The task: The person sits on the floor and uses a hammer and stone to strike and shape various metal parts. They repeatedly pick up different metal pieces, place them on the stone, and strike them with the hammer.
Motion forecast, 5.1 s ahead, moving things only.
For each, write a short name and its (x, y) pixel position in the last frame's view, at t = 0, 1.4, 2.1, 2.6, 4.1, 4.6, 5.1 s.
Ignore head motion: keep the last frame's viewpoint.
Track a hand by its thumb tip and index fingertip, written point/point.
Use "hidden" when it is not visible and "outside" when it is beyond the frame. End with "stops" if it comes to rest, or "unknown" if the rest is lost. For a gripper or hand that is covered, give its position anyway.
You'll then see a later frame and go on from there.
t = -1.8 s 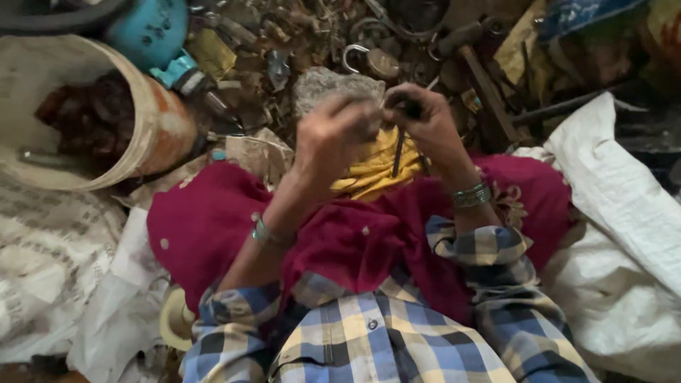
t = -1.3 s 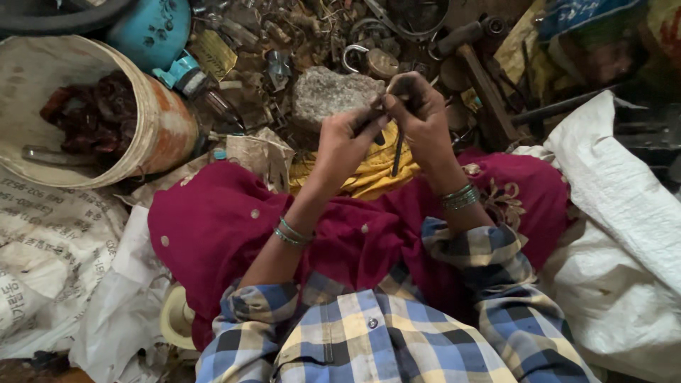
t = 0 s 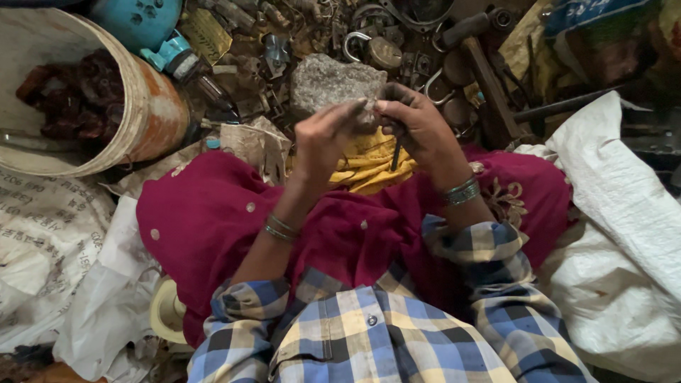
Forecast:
small coil of copper wire: (371, 105) (363, 113) (279, 108) hidden hidden hidden hidden
long thin copper wire: hidden hidden hidden hidden (403, 71) (430, 70) (424, 68)
left hand: (358, 111)/(362, 95) (359, 119)/(361, 104) (279, 105)/(288, 111) (97, 107)/(34, 84) (328, 85)/(328, 82) (306, 75)/(303, 70) (298, 69)/(295, 65)
right hand: (385, 97)/(377, 91) (368, 109)/(365, 117) (369, 130)/(375, 103) (348, 154)/(346, 136) (533, 31)/(532, 31) (631, 52)/(617, 55) (632, 66)/(616, 71)

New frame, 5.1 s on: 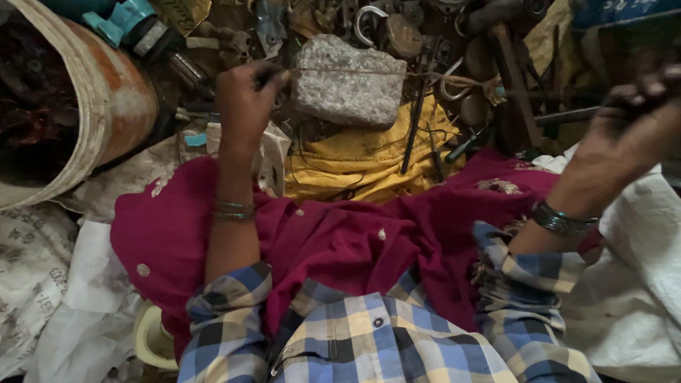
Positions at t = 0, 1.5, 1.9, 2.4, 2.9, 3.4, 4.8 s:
long thin copper wire: (447, 77) (409, 114) (395, 113) (392, 112) (372, 102) (379, 103) (312, 144)
left hand: (288, 76)/(284, 69) (387, 133)/(393, 123) (384, 123)/(388, 121) (384, 122)/(384, 111) (370, 105)/(369, 99) (381, 121)/(382, 111) (292, 52)/(283, 52)
right hand: (680, 89)/(661, 93) (427, 94)/(420, 90) (403, 110)/(396, 102) (399, 115)/(392, 100) (387, 120)/(384, 114) (387, 117)/(385, 114) (344, 175)/(340, 162)

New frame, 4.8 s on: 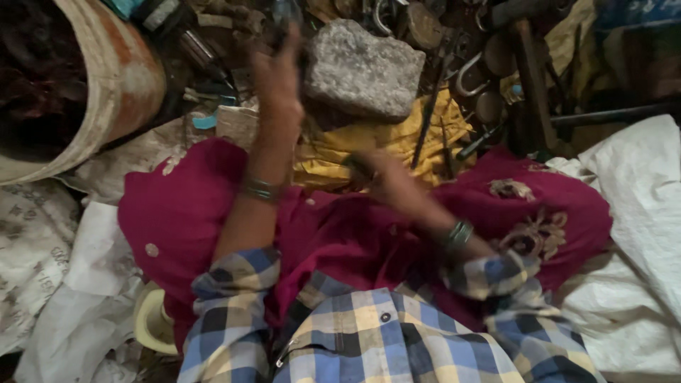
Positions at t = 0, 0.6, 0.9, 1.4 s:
long thin copper wire: (325, 133) (424, 167) (447, 103) (413, 79)
left hand: (311, 36)/(300, 35) (376, 82)/(382, 86) (401, 109)/(402, 113) (381, 95)/(381, 101)
right hand: (356, 166)/(351, 153) (423, 96)/(420, 84) (476, 76)/(469, 62) (460, 84)/(454, 63)

